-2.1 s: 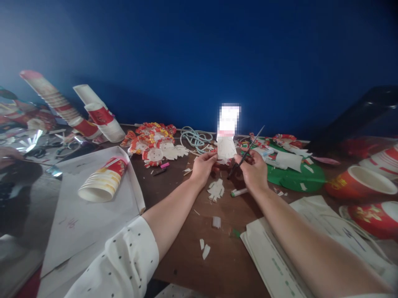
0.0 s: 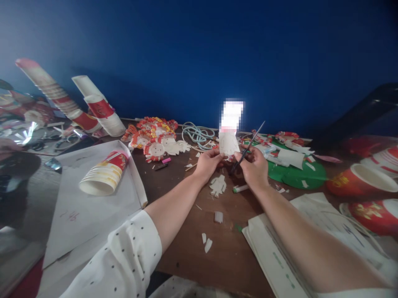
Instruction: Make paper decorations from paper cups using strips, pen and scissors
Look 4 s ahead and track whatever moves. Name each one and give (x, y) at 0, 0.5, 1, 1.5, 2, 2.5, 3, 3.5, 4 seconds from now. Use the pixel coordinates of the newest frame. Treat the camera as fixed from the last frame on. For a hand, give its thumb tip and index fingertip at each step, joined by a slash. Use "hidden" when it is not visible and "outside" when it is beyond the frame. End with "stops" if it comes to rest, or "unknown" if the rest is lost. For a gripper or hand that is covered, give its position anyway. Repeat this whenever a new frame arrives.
white paper cup piece: (228, 144) (230, 143) (223, 139) (222, 138) (221, 138) (226, 140) (228, 144) (228, 144) (213, 138)
black-handled scissors: (246, 151) (246, 150) (245, 151) (244, 151) (242, 153) (245, 151) (246, 151) (244, 151) (234, 159)
left hand: (227, 153)/(225, 155) (226, 153)/(226, 154) (218, 149)/(220, 152) (216, 149)/(218, 152) (216, 149)/(218, 152) (220, 151)/(220, 155) (224, 152)/(223, 155) (225, 153)/(224, 155) (217, 145)/(216, 148)
right hand: (235, 152)/(240, 146) (235, 152)/(241, 146) (232, 152)/(240, 146) (233, 151)/(237, 147) (233, 151)/(237, 147) (234, 151)/(239, 146) (235, 151)/(240, 146) (234, 153)/(239, 146) (225, 158)/(225, 153)

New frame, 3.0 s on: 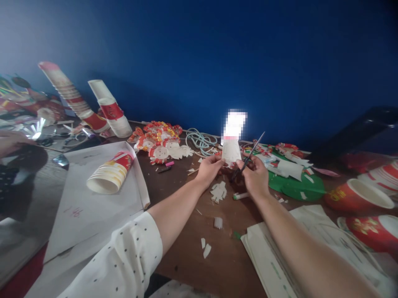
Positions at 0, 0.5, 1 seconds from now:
white paper cup piece: (231, 151) (230, 151) (217, 145)
black-handled scissors: (247, 160) (246, 160) (235, 167)
left hand: (226, 159)/(225, 162) (227, 160)/(226, 162) (220, 152)/(218, 155)
right hand: (237, 158)/(242, 154) (236, 160)/(241, 154) (227, 165)/(227, 160)

